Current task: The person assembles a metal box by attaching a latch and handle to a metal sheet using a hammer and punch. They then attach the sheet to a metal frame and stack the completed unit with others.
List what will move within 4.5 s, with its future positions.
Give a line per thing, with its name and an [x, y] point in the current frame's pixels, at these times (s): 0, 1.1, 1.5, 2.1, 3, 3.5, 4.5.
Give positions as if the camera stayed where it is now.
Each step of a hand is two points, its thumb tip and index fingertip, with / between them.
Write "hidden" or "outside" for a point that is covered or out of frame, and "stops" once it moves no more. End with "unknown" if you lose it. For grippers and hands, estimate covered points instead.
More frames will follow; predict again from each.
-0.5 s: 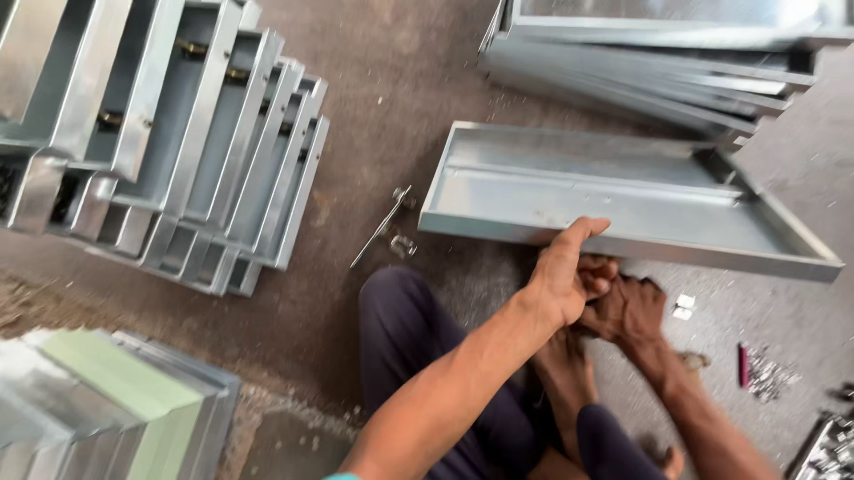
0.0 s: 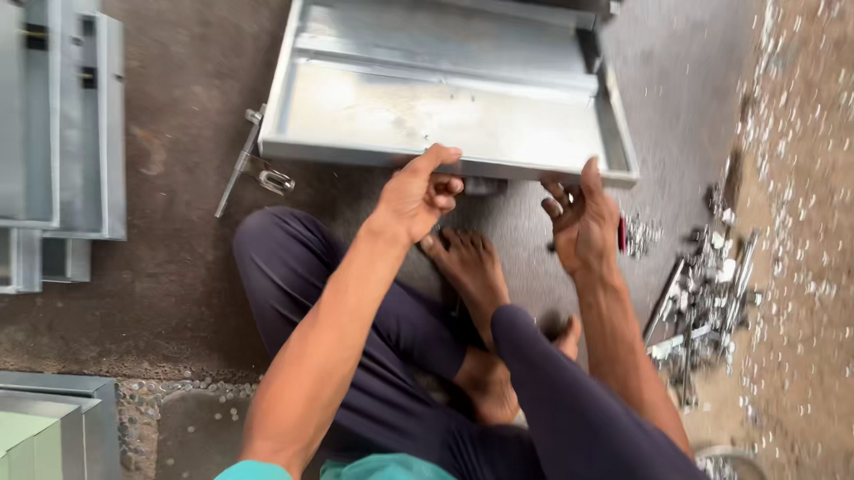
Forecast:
shallow sheet-metal tray: [447, 87] [472, 140] [456, 145] [462, 155] [467, 161] [475, 159] [524, 150]
wooden-handled hammer: [605, 250] [605, 250] [610, 289] [570, 219] [598, 220] [548, 244] [587, 220]
left hand: [455, 153]/[451, 156] [480, 202]/[473, 193] [474, 205]/[470, 191] [477, 206]/[474, 196] [478, 205]/[469, 193] [486, 207]/[468, 186] [496, 188]/[482, 175]
right hand: [575, 172]/[563, 171] [522, 243]/[532, 217] [470, 258]/[463, 237] [465, 252]/[460, 238] [465, 252]/[466, 239] [474, 259]/[464, 237] [504, 250]/[493, 238]

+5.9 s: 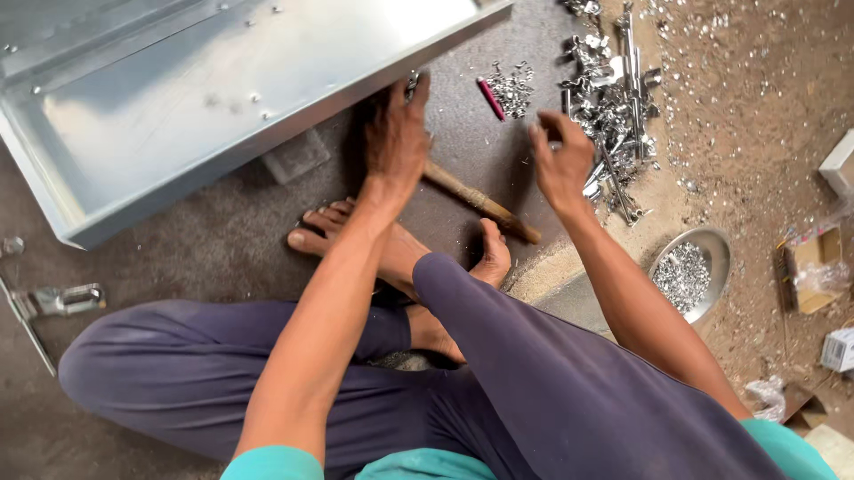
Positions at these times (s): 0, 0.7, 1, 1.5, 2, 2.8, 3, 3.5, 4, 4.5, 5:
shallow sheet-metal tray: [220, 93] [220, 93] [220, 93] [220, 93] [220, 93] [238, 32] [216, 19] outside outside [252, 52] [278, 77]
small metal latch bracket: [412, 83] [407, 136] [402, 134] [395, 121] [403, 133] [354, 117] [268, 33] outside outside hidden hidden
left hand: [411, 123]/[426, 81] [408, 144]/[393, 117] [399, 142]/[395, 133] [395, 133]/[393, 124] [392, 140]/[396, 129] [233, 79]/[227, 47] unknown
right hand: [529, 133]/[534, 127] [506, 38]/[512, 39] [518, 55]/[519, 57] [438, 113]/[437, 111] [424, 123]/[423, 113] [377, 121]/[368, 95] [287, 47]/[283, 13] outside outside [319, 109]/[326, 118] [354, 117]/[365, 112]

